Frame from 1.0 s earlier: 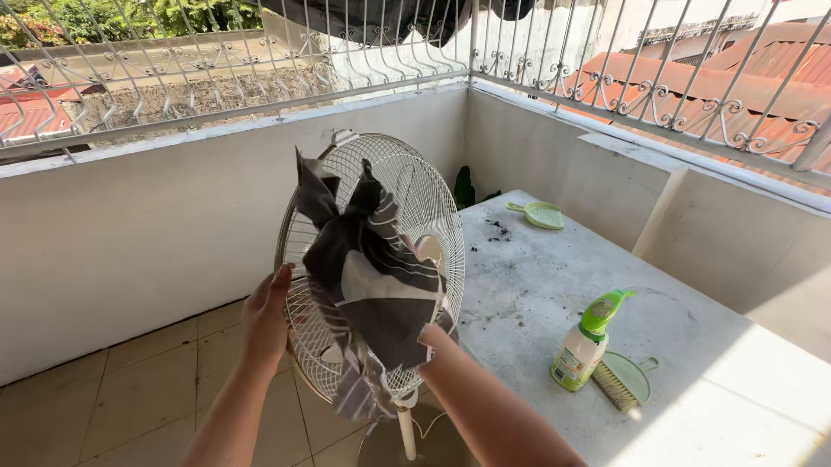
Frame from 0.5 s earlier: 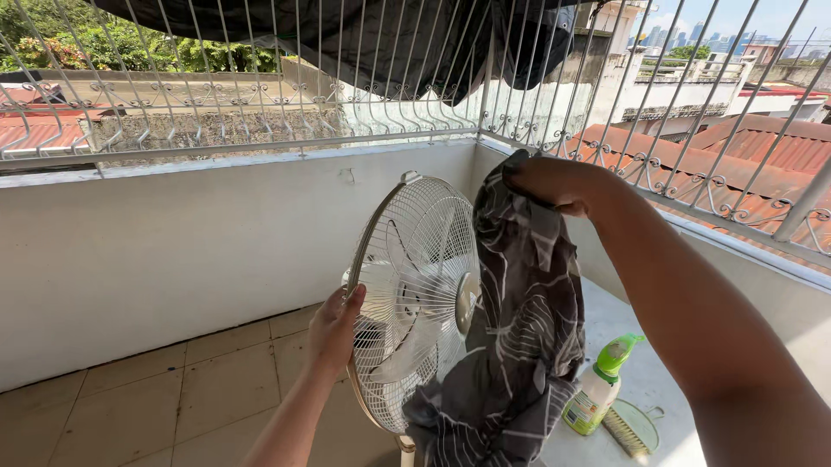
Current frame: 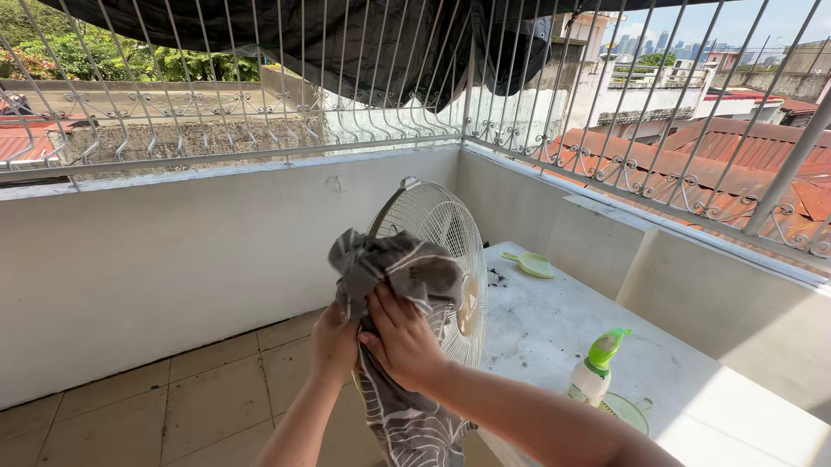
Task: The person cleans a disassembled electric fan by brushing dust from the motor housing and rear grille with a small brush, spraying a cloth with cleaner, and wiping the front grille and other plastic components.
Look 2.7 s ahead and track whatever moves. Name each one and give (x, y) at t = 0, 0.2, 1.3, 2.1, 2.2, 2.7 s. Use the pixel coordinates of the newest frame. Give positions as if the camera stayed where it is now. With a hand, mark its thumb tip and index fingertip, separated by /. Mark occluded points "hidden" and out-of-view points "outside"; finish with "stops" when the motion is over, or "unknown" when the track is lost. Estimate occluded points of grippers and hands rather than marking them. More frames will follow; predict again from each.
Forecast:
gray patterned cloth: (400, 318) (396, 305) (440, 222) (385, 251) (404, 244) (460, 251)
white electric stand fan: (435, 279) (437, 312) (421, 299) (416, 293) (416, 282) (424, 275)
left hand: (357, 310)/(354, 302) (351, 326)/(353, 315) (359, 292)/(350, 253) (379, 213)/(375, 227) (389, 208)/(374, 229) (391, 204)/(372, 229)
right hand: (374, 319)/(383, 278) (387, 285)/(388, 279) (397, 209)/(390, 206) (402, 237)/(385, 242) (412, 207)/(397, 210) (442, 229)/(441, 226)

